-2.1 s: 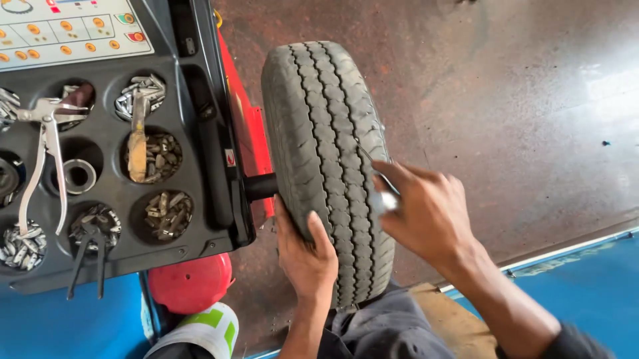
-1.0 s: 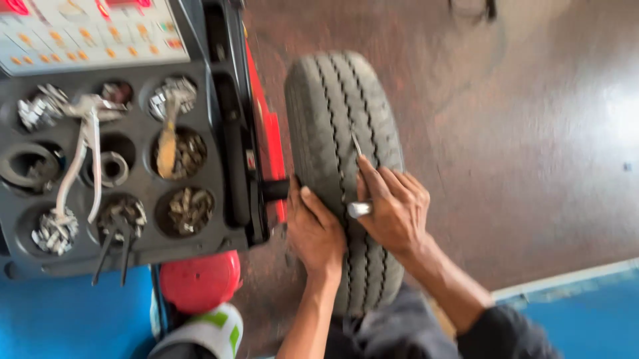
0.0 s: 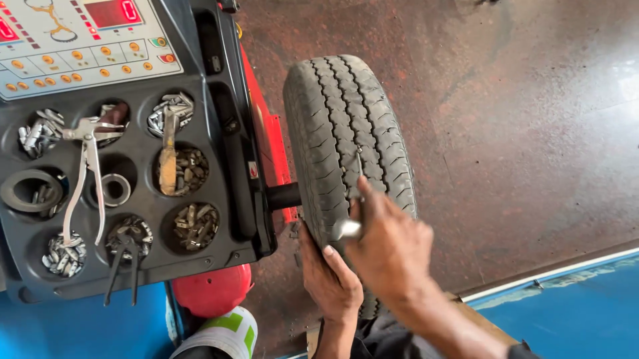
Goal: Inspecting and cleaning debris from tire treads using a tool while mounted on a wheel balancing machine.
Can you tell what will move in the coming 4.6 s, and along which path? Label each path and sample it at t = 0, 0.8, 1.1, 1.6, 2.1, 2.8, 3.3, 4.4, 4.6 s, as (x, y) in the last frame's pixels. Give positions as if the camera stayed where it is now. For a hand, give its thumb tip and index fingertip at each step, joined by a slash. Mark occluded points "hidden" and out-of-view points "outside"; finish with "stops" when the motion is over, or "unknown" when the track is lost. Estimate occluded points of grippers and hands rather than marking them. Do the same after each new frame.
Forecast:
car tire: (349, 182) (345, 179) (347, 181) (349, 178) (350, 183) (349, 187) (353, 192) (331, 187) (330, 197)
metal T-handle pick tool: (357, 197) (359, 196) (370, 213) (343, 199) (403, 188) (375, 190) (434, 185) (354, 176) (325, 189)
left hand: (329, 246)/(303, 223) (324, 245)/(300, 223) (326, 236)/(302, 216) (327, 231)/(303, 211) (318, 229)/(302, 208) (316, 222)/(299, 205) (316, 215)/(299, 198) (303, 224)/(289, 204) (302, 225)/(292, 204)
right hand: (357, 205)/(364, 183) (357, 204)/(362, 180) (366, 218)/(364, 196) (344, 206)/(348, 182) (392, 195)/(388, 177) (374, 200)/(377, 168) (414, 185)/(400, 153) (358, 190)/(351, 163) (324, 197)/(328, 172)

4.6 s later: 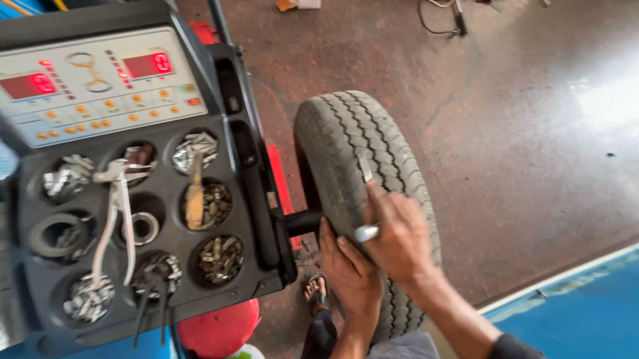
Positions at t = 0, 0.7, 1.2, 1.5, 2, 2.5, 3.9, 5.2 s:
car tire: (365, 207) (365, 174) (370, 182) (368, 183) (365, 175) (374, 182) (351, 176) (394, 188)
metal T-handle pick tool: (367, 199) (384, 193) (419, 173) (417, 240) (421, 246) (411, 242) (429, 187) (490, 198)
left hand: (344, 235)/(326, 217) (348, 234)/(330, 213) (348, 228)/(331, 209) (346, 230)/(329, 209) (345, 226)/(327, 207) (347, 223)/(330, 204) (344, 223)/(327, 214) (373, 195)/(337, 179)
right hand: (367, 206)/(370, 183) (383, 212)/(388, 187) (411, 171)/(408, 148) (414, 248)/(410, 223) (423, 251)/(410, 234) (408, 243)/(406, 227) (440, 179)/(404, 185) (479, 203)/(476, 185)

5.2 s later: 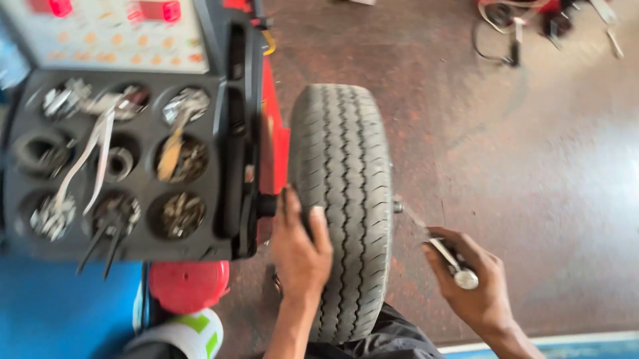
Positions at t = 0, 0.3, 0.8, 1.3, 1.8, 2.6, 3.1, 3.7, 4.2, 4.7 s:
car tire: (341, 209) (342, 196) (334, 211) (332, 181) (328, 203) (325, 200) (325, 210) (327, 217) (324, 220) (317, 215)
metal T-handle pick tool: (441, 248) (414, 268) (380, 240) (382, 209) (360, 205) (337, 228) (328, 215) (347, 277) (313, 244) (324, 226)
left hand: (317, 210)/(287, 184) (316, 178)/(288, 156) (315, 210)/(279, 186) (306, 204)/(280, 180) (292, 190)/(282, 172) (293, 246)/(278, 221) (293, 245)/(282, 219) (294, 225)/(280, 204) (296, 239)/(277, 216) (277, 226)/(277, 205)
right hand: (428, 250)/(432, 230) (405, 269)/(405, 246) (372, 244)/(374, 221) (383, 229)/(379, 201) (356, 216)/(364, 189) (336, 240)/(337, 208) (327, 219)/(329, 201) (341, 284)/(344, 263) (313, 251)/(321, 231) (319, 232)/(324, 209)

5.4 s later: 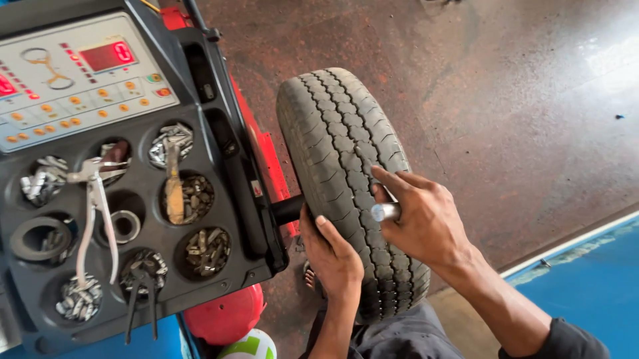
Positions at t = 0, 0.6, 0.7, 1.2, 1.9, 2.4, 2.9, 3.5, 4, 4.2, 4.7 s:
car tire: (351, 191) (346, 181) (344, 176) (345, 168) (354, 188) (356, 185) (351, 189) (352, 204) (355, 213) (351, 201) (349, 180)
metal T-handle pick tool: (379, 187) (351, 187) (365, 180) (365, 194) (415, 198) (390, 183) (406, 227) (378, 216) (394, 245) (381, 244) (360, 243)
left hand: (320, 218)/(307, 203) (320, 219)/(306, 204) (320, 221)/(306, 203) (328, 230)/(306, 210) (323, 228)/(309, 208) (324, 225)/(307, 208) (319, 225)/(305, 207) (314, 222)/(304, 205) (327, 232)/(308, 218) (330, 238)/(306, 220) (334, 239)/(308, 219)
right hand: (386, 199)/(378, 165) (332, 208)/(359, 164) (365, 185)/(370, 164) (367, 196)/(366, 173) (412, 200)/(405, 180) (392, 188)/(388, 169) (406, 231)/(396, 205) (377, 225)/(378, 198) (391, 249)/(392, 215) (377, 256)/(372, 224) (367, 248)/(362, 223)

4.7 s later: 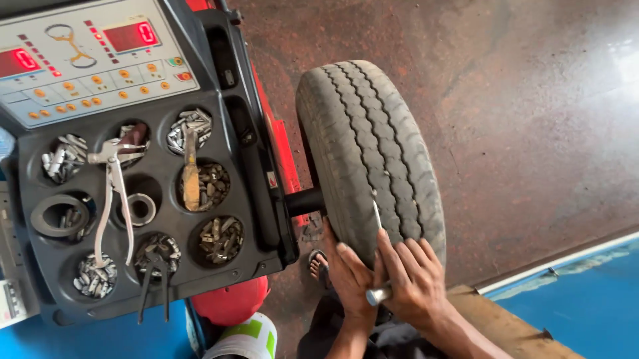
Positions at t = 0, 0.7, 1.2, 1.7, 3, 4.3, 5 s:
car tire: (370, 184) (367, 192) (364, 184) (370, 175) (386, 196) (386, 189) (369, 185)
metal T-handle pick tool: (380, 249) (383, 259) (389, 243) (376, 233) (444, 233) (436, 259) (426, 258)
left hand: (353, 243)/(326, 221) (354, 247)/(331, 228) (339, 238)/(329, 220) (372, 246)/(335, 233) (394, 173)/(386, 135) (360, 221)/(331, 203) (358, 235)/(324, 219)
right hand: (386, 254)/(383, 230) (381, 272)/(385, 238) (382, 252)/(383, 217) (386, 245)/(384, 213) (437, 240)/(436, 221) (432, 252)/(434, 232) (421, 267)/(422, 240)

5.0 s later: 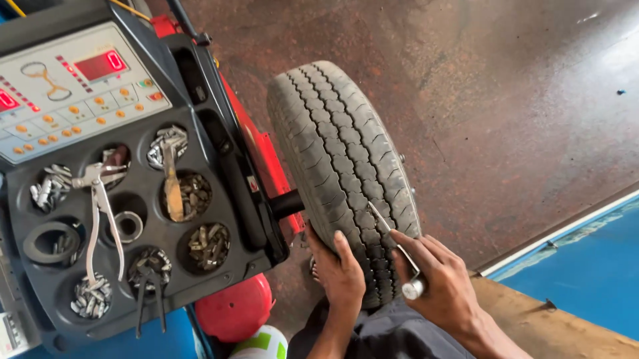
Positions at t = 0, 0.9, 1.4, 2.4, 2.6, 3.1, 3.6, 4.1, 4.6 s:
car tire: (344, 184) (345, 174) (354, 188) (355, 208) (352, 207) (350, 192) (349, 206) (348, 195) (346, 199)
metal T-handle pick tool: (400, 248) (410, 210) (417, 192) (359, 210) (383, 215) (397, 203) (382, 205) (376, 211) (377, 205)
left hand: (338, 233)/(306, 222) (331, 220)/(303, 207) (331, 216)/(306, 202) (320, 214)/(305, 203) (320, 218)/(304, 205) (333, 233)/(304, 215) (328, 231)/(305, 217) (331, 238)/(306, 220) (328, 238)/(303, 219)
right hand: (397, 257)/(394, 231) (405, 209)/(394, 200) (409, 200)/(393, 184) (361, 225)/(363, 191) (380, 224)/(377, 196) (395, 206)/(385, 191) (381, 216)/(383, 189) (375, 211)/(370, 191) (373, 212)/(367, 188)

